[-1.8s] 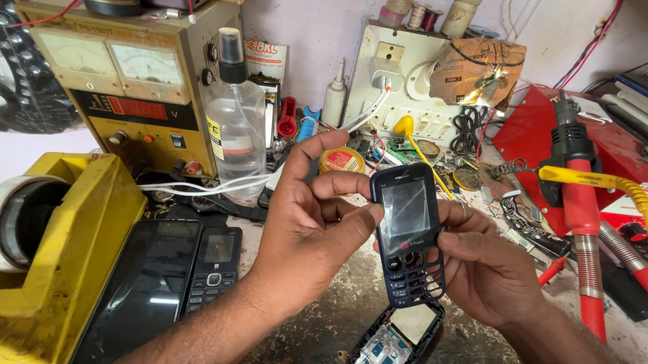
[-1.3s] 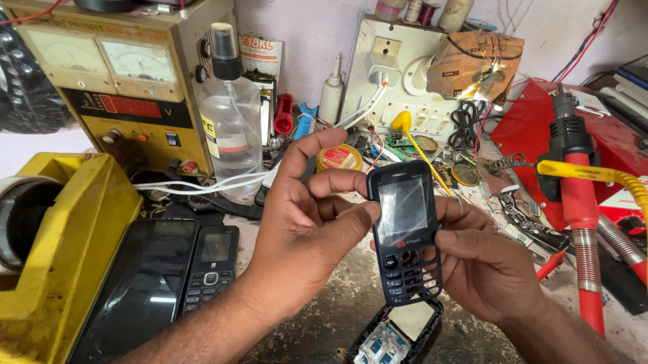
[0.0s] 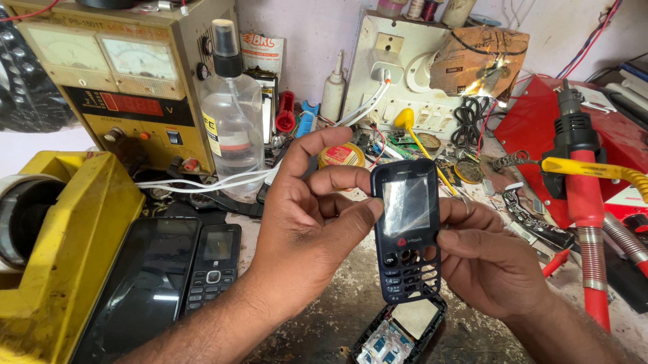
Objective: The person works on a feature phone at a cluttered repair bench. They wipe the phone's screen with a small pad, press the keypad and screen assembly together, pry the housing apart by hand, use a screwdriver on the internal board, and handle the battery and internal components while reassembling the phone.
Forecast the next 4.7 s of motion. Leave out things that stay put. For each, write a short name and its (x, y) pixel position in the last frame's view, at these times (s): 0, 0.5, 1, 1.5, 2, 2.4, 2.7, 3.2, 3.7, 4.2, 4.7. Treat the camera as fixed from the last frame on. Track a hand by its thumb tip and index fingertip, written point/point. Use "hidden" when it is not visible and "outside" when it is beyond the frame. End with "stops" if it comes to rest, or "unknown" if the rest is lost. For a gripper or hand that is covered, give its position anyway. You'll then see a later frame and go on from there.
dark blue phone front housing with keypad: (406, 233) (408, 232) (414, 233) (414, 235) (417, 239) (419, 237) (405, 235) (400, 225) (404, 209) (401, 219) (399, 239)
small LCD screen with orange ribbon: (406, 204) (409, 204) (414, 203) (413, 204) (415, 205) (413, 203) (398, 202) (390, 198) (384, 194) (380, 199) (389, 216)
left hand: (375, 211)/(348, 136) (376, 213)/(348, 132) (380, 212)/(354, 135) (380, 214)/(354, 133) (382, 216)/(358, 136) (379, 212)/(362, 143) (369, 207)/(357, 146) (365, 199)/(364, 196) (397, 219)/(410, 210) (379, 209)/(389, 187) (385, 226)/(384, 199)
right hand: (450, 235)/(421, 221) (451, 235)/(420, 221) (456, 234)/(427, 217) (457, 237)/(425, 220) (460, 236)/(426, 220) (461, 235)/(425, 215) (444, 233)/(420, 214) (428, 245)/(408, 224) (405, 259)/(409, 210) (442, 224)/(428, 194) (430, 224)/(417, 198)

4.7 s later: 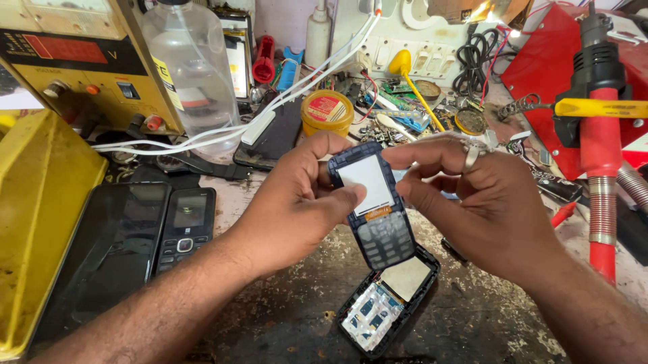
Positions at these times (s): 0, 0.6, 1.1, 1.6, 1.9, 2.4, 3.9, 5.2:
dark blue phone front housing with keypad: (373, 207) (365, 223) (347, 237) (351, 232) (337, 233) (351, 225) (312, 317) (312, 317)
small LCD screen with orange ribbon: (367, 184) (367, 194) (363, 199) (365, 204) (374, 196) (396, 208) (424, 213) (403, 204)
black phone body with circuit board: (389, 300) (389, 300) (389, 300) (389, 300) (389, 300) (389, 300) (415, 248) (404, 241)
left hand: (362, 195)/(362, 167) (359, 187)/(344, 126) (350, 217)/(347, 155) (358, 242)/(365, 164) (332, 233)/(365, 172) (353, 213)/(371, 174) (413, 236)/(419, 209) (389, 216)/(402, 188)
right hand: (405, 191)/(392, 166) (375, 222)/(371, 173) (372, 235)/(381, 188) (369, 231)/(375, 188) (394, 205)/(374, 172) (405, 205)/(403, 195) (438, 214)/(435, 192) (432, 229)/(422, 170)

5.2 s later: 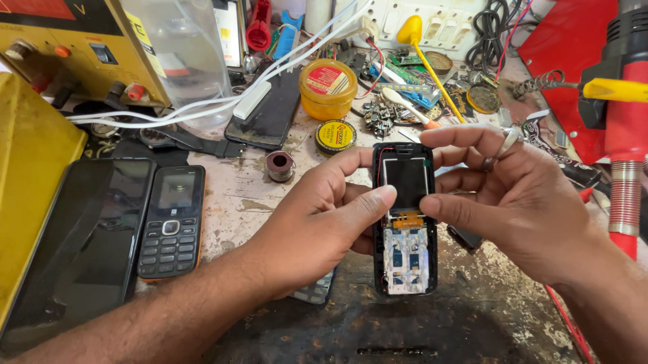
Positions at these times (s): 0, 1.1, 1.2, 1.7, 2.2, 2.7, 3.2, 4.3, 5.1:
left hand: (391, 194)/(405, 165) (386, 205)/(390, 140) (384, 204)/(388, 139) (383, 201)/(388, 139) (374, 222)/(388, 141) (381, 219)/(389, 144) (386, 225)/(390, 146) (389, 219)/(399, 131) (385, 216)/(398, 138)
right hand: (434, 207)/(426, 147) (417, 216)/(414, 163) (417, 216)/(414, 161) (415, 221)/(411, 160) (415, 219)/(412, 164) (411, 219)/(409, 165) (417, 218)/(414, 167) (432, 205)/(429, 172) (420, 214)/(419, 172)

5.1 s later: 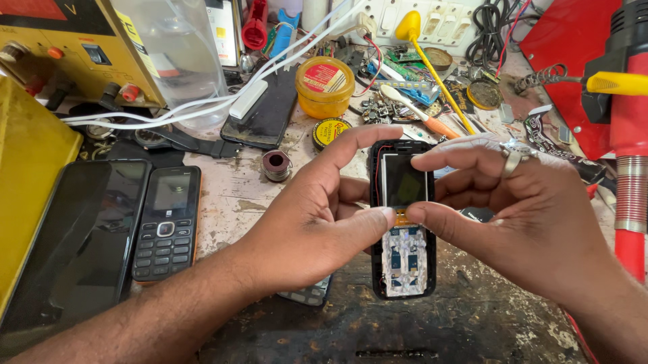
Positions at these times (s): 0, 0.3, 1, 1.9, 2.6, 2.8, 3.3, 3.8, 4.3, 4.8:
right hand: (422, 217)/(421, 172) (418, 220)/(416, 172) (414, 222)/(417, 167) (414, 224)/(410, 170) (416, 224)/(415, 165) (433, 202)/(423, 163) (459, 182)/(430, 158) (439, 209)/(469, 204) (428, 217)/(464, 234) (420, 223)/(414, 168)

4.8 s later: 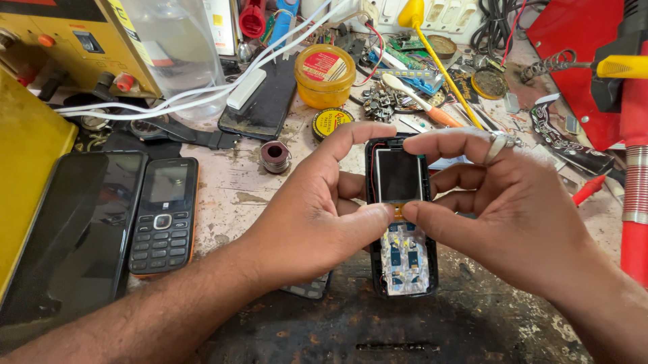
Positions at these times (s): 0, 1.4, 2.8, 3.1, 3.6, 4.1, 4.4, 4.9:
small LCD screen with orange ribbon: (398, 176) (362, 177) (354, 187) (355, 183) (354, 181) (356, 183) stops
black phone body with circuit board: (402, 215) (405, 191) (403, 196) (404, 193) (401, 191) (403, 192) (404, 193) (405, 197)
left hand: (389, 213)/(395, 133) (386, 198)/(389, 154) (395, 200)/(384, 178) (395, 195)/(384, 170) (391, 193)/(381, 172) (392, 196)/(382, 173) (395, 195)/(385, 174) (398, 199)/(388, 176)
right hand: (417, 215)/(412, 157) (423, 209)/(414, 158) (427, 214)/(423, 167) (432, 213)/(426, 168) (428, 211)/(418, 163) (421, 218)/(411, 161) (423, 220)/(412, 165) (421, 223)/(415, 167)

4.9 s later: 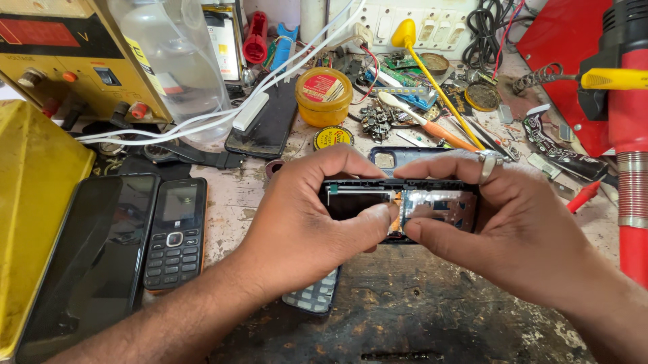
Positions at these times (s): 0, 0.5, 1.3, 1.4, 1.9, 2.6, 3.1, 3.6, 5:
small LCD screen with orange ribbon: (357, 202) (360, 205) (358, 205) (358, 205) (355, 199) (348, 209) (354, 232) (360, 221) (352, 201)
black phone body with circuit board: (401, 210) (402, 211) (400, 211) (400, 211) (398, 208) (387, 219) (385, 251) (388, 238) (380, 220)
yellow-handled soldering iron: (602, 79) (602, 79) (602, 79) (602, 79) (602, 79) (624, 77) (629, 55) (640, 48) (562, 195)
left hand: (393, 213)/(384, 192) (391, 218)/(381, 200) (390, 216)/(378, 200) (391, 215)/(381, 199) (387, 210)/(377, 194) (378, 221)/(369, 205) (376, 251)/(368, 231) (380, 240)/(372, 221) (373, 218)/(364, 209)
right hand: (418, 234)/(411, 182) (399, 238)/(404, 187) (399, 239)/(406, 193) (397, 238)/(403, 190) (481, 139)/(463, 124) (573, 92)/(602, 93) (611, 67)/(609, 67) (617, 41)/(620, 51) (562, 153)/(566, 149)

